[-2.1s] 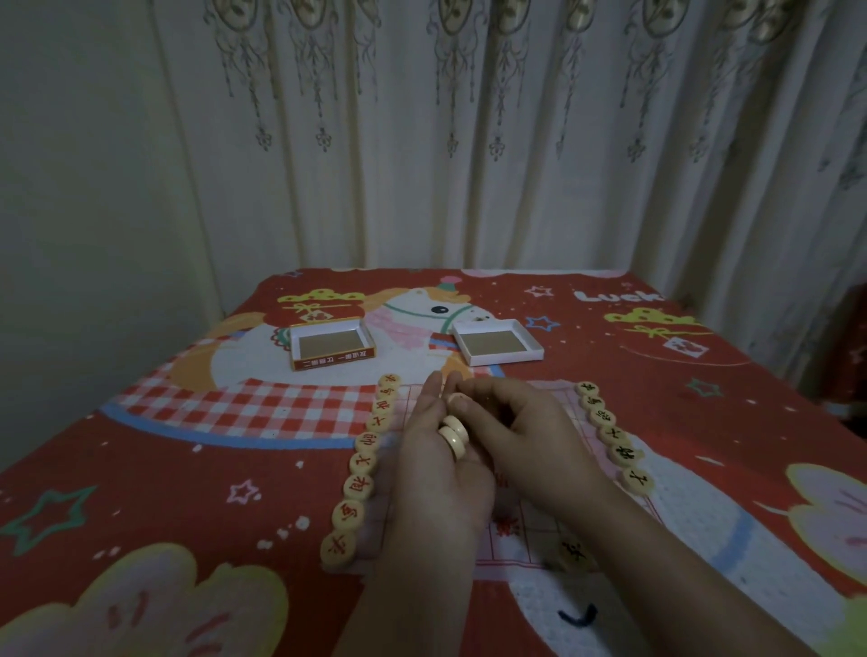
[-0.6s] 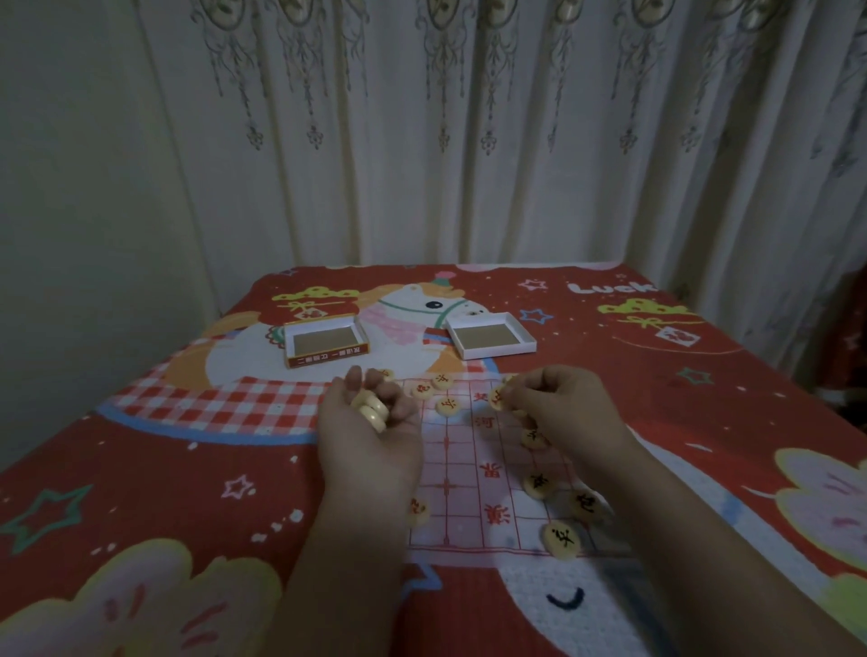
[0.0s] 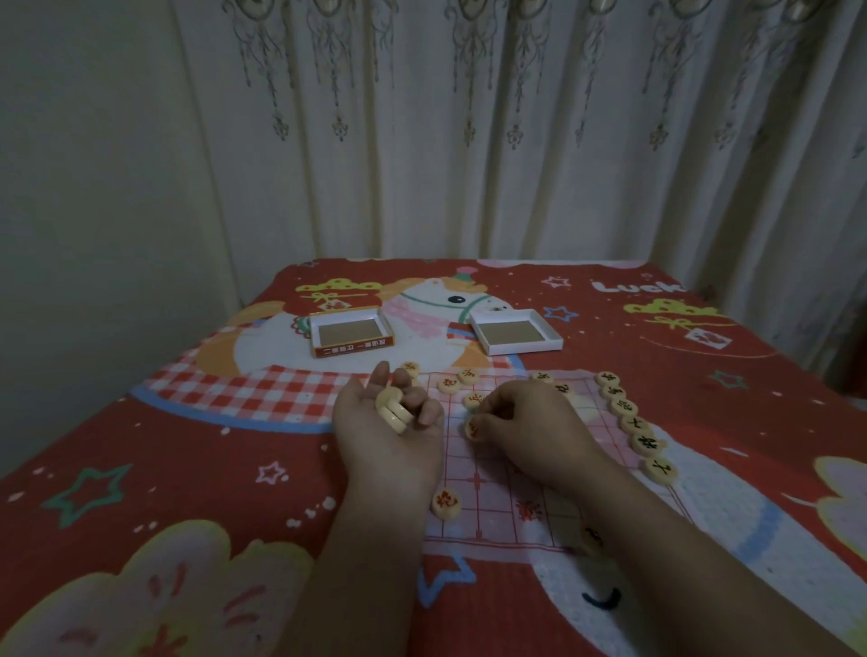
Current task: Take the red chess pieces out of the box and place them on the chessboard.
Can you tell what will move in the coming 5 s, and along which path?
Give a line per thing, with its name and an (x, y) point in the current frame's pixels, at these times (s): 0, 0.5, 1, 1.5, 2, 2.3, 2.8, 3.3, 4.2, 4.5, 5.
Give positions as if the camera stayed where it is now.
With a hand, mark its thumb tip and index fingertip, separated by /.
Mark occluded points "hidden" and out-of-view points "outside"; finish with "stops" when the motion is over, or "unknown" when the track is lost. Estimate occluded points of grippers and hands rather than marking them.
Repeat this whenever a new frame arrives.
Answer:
round wooden chess piece with red soldier character: (400, 412) (404, 411) (407, 413) (425, 408) (434, 399) (445, 406) (495, 436) (478, 479) stops
round wooden chess piece with black horse character: (392, 421) (394, 419) (394, 420) (411, 417) (429, 416) (438, 421) (414, 423) (420, 419) (421, 419) (438, 419) (429, 425)
round wooden chess piece with red soldier character: (389, 398) (391, 398) (395, 397) (411, 397) (407, 401) (404, 403) (401, 406) (408, 397) (409, 397) (426, 394) (411, 404)
left hand: (363, 374)/(394, 361) (366, 374)/(396, 363) (365, 375)/(401, 359) (394, 372)/(415, 353) (415, 363)/(424, 354) (430, 360)/(453, 356) (384, 381)/(407, 363) (368, 382)/(413, 356) (372, 380)/(414, 356) (404, 371)/(437, 350) (391, 358)/(426, 347)
right hand: (472, 414)/(479, 422) (513, 394)/(487, 357) (480, 387)/(466, 363) (425, 420)/(412, 404) (451, 398)/(441, 372) (443, 410)/(440, 405) (498, 424)/(499, 434) (477, 455)/(504, 478) (473, 430)/(467, 437) (432, 421)/(439, 420) (430, 427)/(430, 421)

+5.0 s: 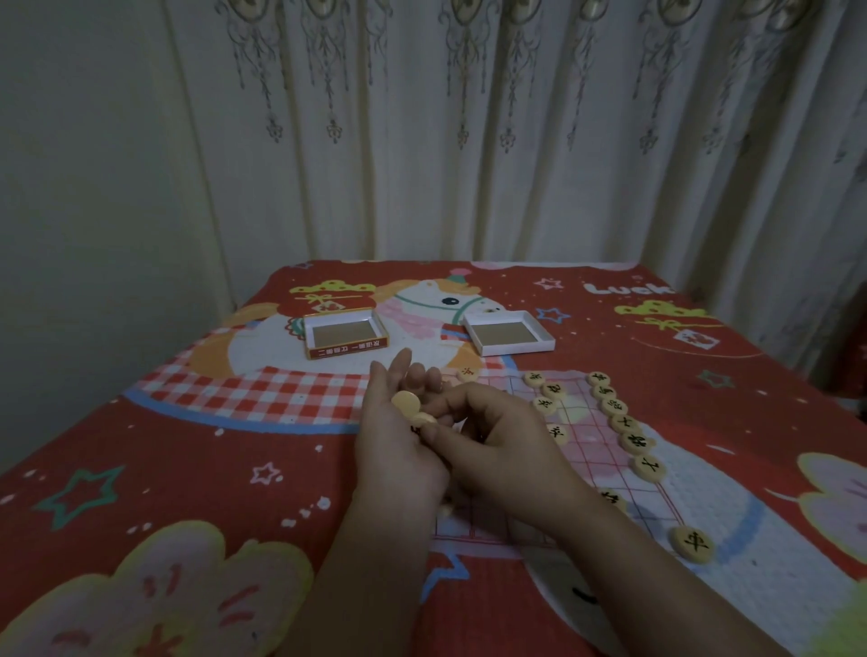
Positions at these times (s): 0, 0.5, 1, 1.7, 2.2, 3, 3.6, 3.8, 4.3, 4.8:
round wooden chess piece with black horse character: (423, 424) (424, 428) (575, 408) (686, 512) (679, 517) stops
round wooden chess piece with red soldier character: (405, 404) (400, 417) (413, 422) (426, 423) (426, 423) (427, 421) (425, 414) (447, 409) (517, 404) (504, 417)
left hand: (386, 358)/(420, 347) (400, 376)/(414, 359) (388, 373)/(420, 360) (400, 371)/(439, 361) (398, 370)/(438, 360) (398, 365)/(439, 351) (394, 370)/(440, 345) (387, 366)/(430, 342) (301, 355)/(324, 342) (334, 373)/(346, 365)
right hand: (424, 426)/(424, 420) (430, 427)/(428, 421) (573, 405)/(569, 404) (683, 492)/(694, 517) (673, 496)/(682, 514) (504, 405)/(497, 412) (430, 419)/(429, 411) (454, 410)/(449, 404) (527, 401)/(524, 415) (518, 415)/(512, 425)

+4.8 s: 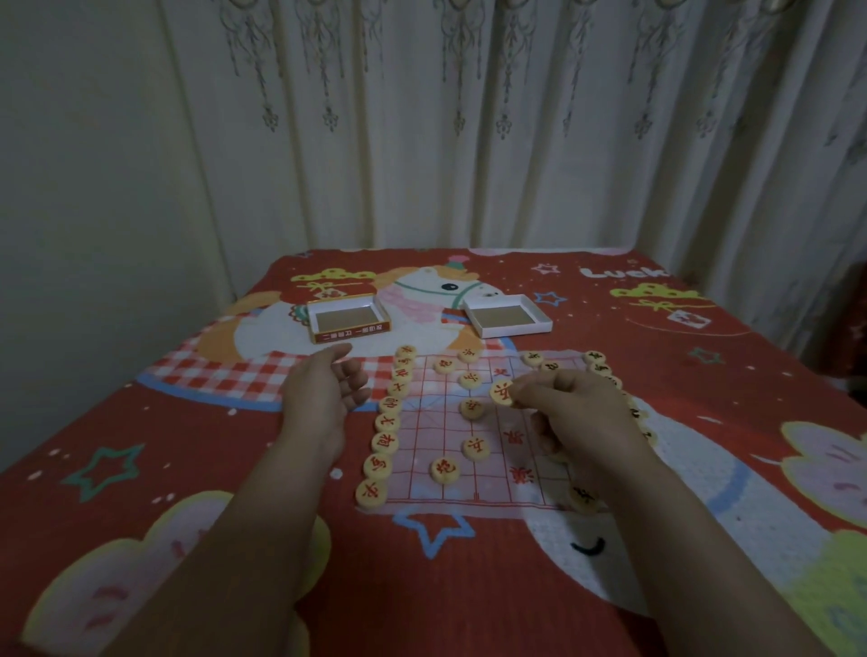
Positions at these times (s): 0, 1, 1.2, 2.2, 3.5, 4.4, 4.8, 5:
round wooden chess piece with red soldier character: (504, 392) (483, 480) (480, 483) (475, 492) stops
right hand: (517, 388)/(513, 398) (492, 463)/(497, 475) (489, 469)/(491, 479) (469, 498)/(489, 496) (558, 362)/(536, 353) (558, 368)/(550, 356) (576, 474)/(564, 353) (577, 493)/(562, 361)

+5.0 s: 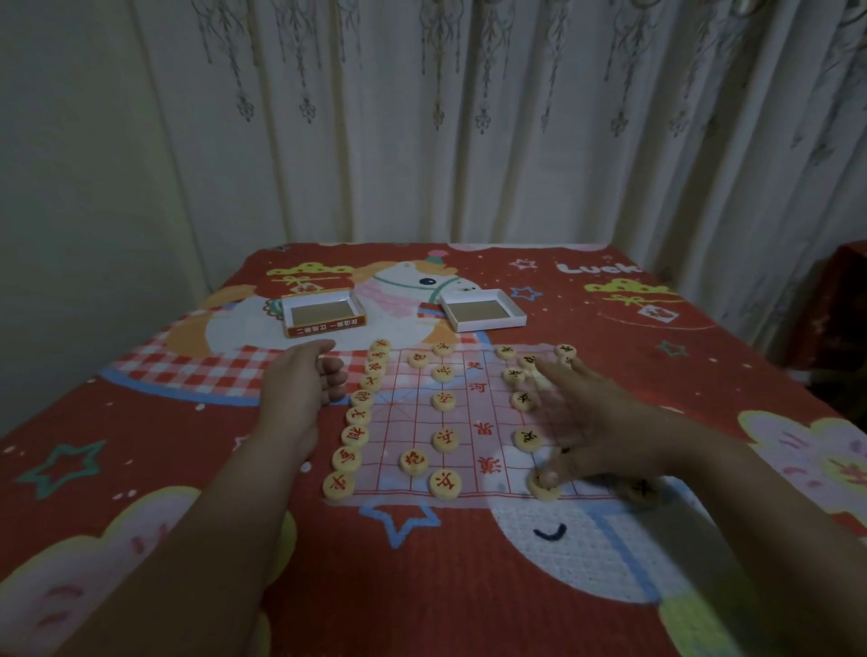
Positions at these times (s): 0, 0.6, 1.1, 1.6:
left hand: (324, 348)/(334, 342) (321, 350)/(326, 338) (326, 390)/(325, 377) (326, 389)/(325, 379)
right hand: (540, 481)/(531, 354) (610, 360)/(614, 346) (632, 397)/(622, 397) (630, 397)/(626, 402)

